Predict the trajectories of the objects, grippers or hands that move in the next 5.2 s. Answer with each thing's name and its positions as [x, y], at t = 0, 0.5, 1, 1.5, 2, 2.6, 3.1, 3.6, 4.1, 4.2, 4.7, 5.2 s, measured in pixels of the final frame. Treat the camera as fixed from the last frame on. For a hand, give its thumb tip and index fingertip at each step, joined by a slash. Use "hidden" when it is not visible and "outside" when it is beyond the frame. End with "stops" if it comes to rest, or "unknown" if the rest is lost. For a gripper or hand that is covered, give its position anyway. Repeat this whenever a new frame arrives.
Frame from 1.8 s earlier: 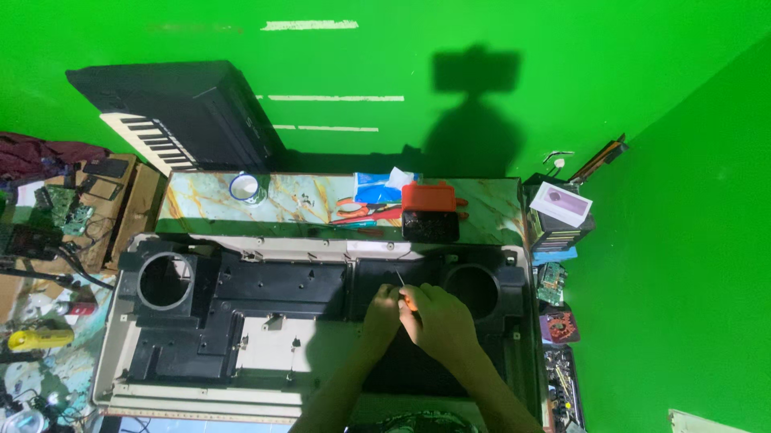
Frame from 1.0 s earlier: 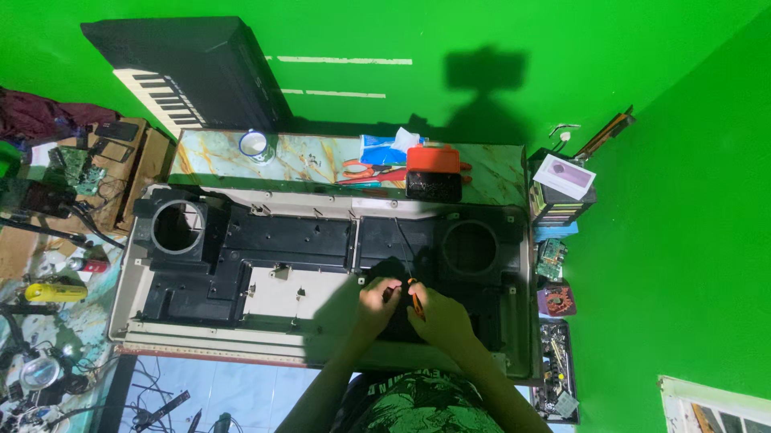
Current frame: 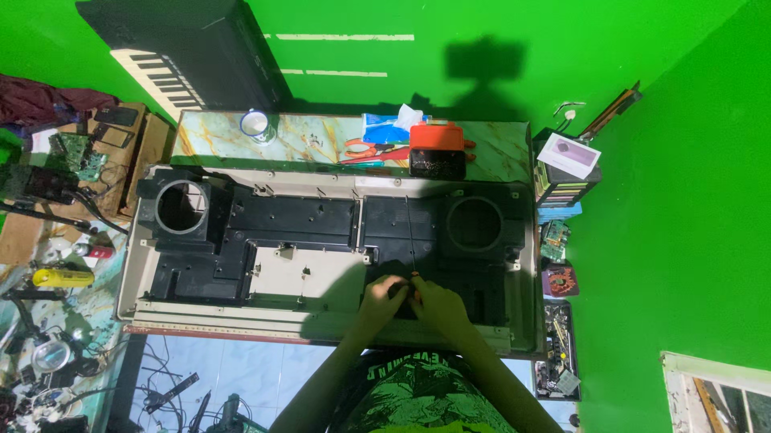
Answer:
left hand: [405, 289]/[405, 282] [407, 267]/[408, 264] [395, 249]/[394, 220] [382, 212]/[375, 184] [406, 212]/[402, 182] [411, 184]/[409, 156] [416, 165]/[416, 149] [418, 168]/[417, 154] [416, 173]/[417, 159] [417, 175]/[418, 162] [420, 173]/[421, 157] [415, 188]/[415, 169]
right hand: [410, 301]/[413, 278] [409, 276]/[412, 268] [427, 236]/[430, 230] [449, 214]/[455, 205] [464, 209]/[470, 204] [444, 181]/[450, 175] [439, 161]/[443, 157] [439, 161]/[443, 160] [436, 166]/[441, 166] [437, 168]/[442, 167] [435, 166]/[439, 166] [437, 180]/[441, 176]

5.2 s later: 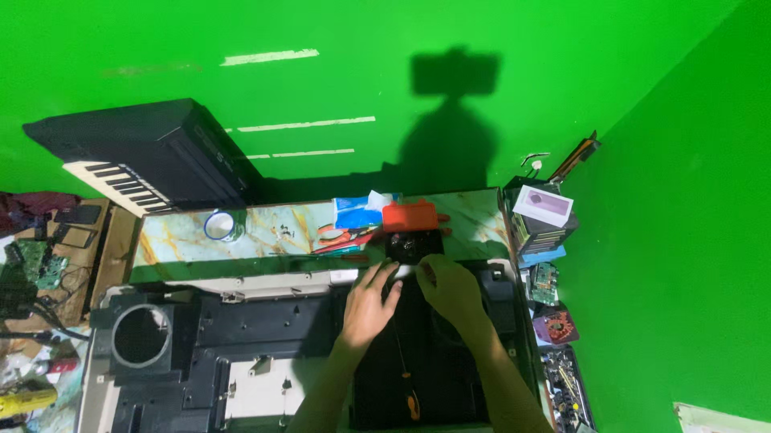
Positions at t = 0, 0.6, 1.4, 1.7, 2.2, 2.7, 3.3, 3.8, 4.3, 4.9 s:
long screwdriver with orange and black handle: [405, 369] [405, 369] [405, 369] [405, 369] [407, 357] [408, 362] [413, 347] [420, 332] [415, 313] [433, 296]
left hand: [398, 283]/[395, 262] [400, 332]/[396, 311] [413, 378]/[411, 359] [407, 382]/[408, 362] [405, 384]/[409, 365] [406, 380]/[405, 363] [411, 373]/[412, 357] [411, 350]/[410, 327] [417, 344]/[416, 325] [408, 320]/[402, 306]
right hand: [419, 270]/[423, 264] [429, 319]/[433, 311] [418, 380]/[421, 374] [415, 384]/[419, 379] [412, 395]/[417, 384] [404, 406]/[406, 374] [413, 391]/[415, 363] [415, 354]/[418, 337] [411, 333]/[411, 312] [425, 304]/[433, 291]

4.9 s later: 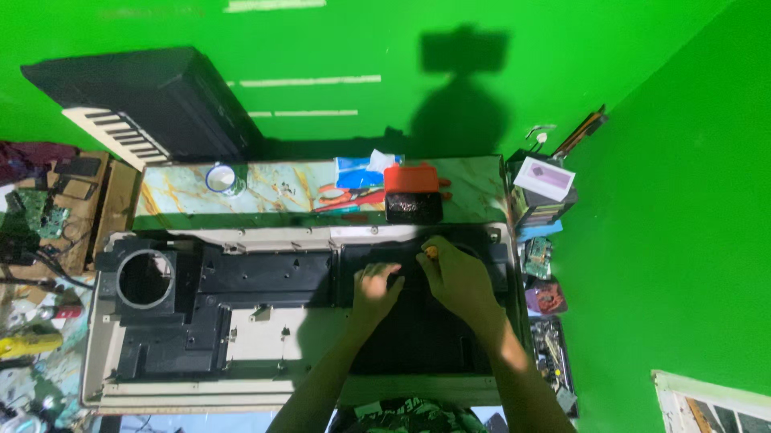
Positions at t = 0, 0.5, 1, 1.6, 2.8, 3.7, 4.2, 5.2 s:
right hand: [420, 258]/[428, 246] [424, 252]/[431, 239] [420, 252]/[427, 239] [419, 251]/[426, 240] [411, 261]/[418, 252] [418, 256]/[427, 253] [421, 259]/[432, 262] [418, 258]/[428, 254]

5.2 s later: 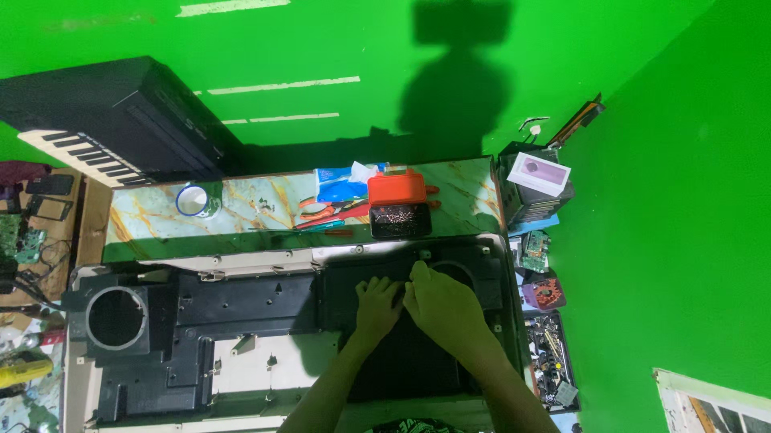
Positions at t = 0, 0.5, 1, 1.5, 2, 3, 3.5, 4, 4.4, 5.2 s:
right hand: [408, 286]/[419, 281] [407, 290]/[417, 280] [405, 294]/[413, 287] [406, 300]/[406, 275] [403, 304]/[405, 278] [403, 291]/[409, 281] [401, 289]/[406, 278] [395, 292]/[403, 281] [399, 295]/[407, 282] [405, 289]/[407, 276]

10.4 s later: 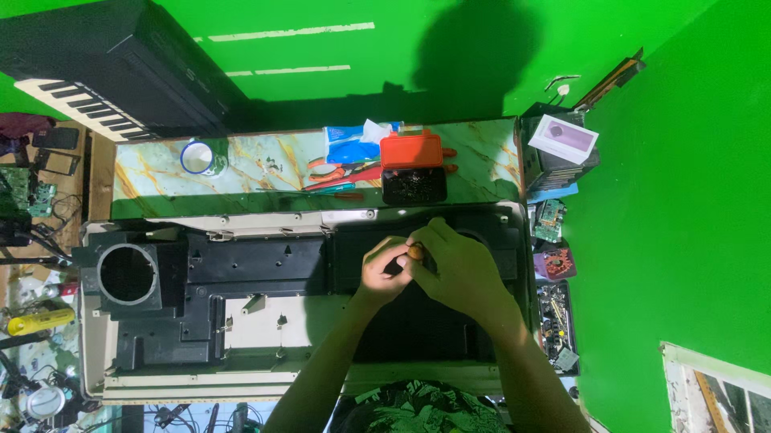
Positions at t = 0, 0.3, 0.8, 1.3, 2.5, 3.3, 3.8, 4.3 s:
long screwdriver with orange and black handle: [413, 254] [413, 252] [412, 250] [412, 251] [401, 274] [396, 309] [394, 318] [380, 290]
left hand: [410, 257]/[411, 244] [412, 262]/[408, 245] [415, 258]/[407, 242] [413, 256]/[407, 242] [408, 269]/[407, 259] [408, 289]/[405, 273] [410, 297]/[404, 286] [392, 299]/[384, 289]
right hand: [408, 261]/[414, 243] [405, 265]/[413, 235] [405, 262]/[411, 240] [405, 263]/[412, 242] [394, 284]/[395, 267] [389, 322]/[391, 299] [391, 331]/[388, 308] [379, 301]/[380, 287]

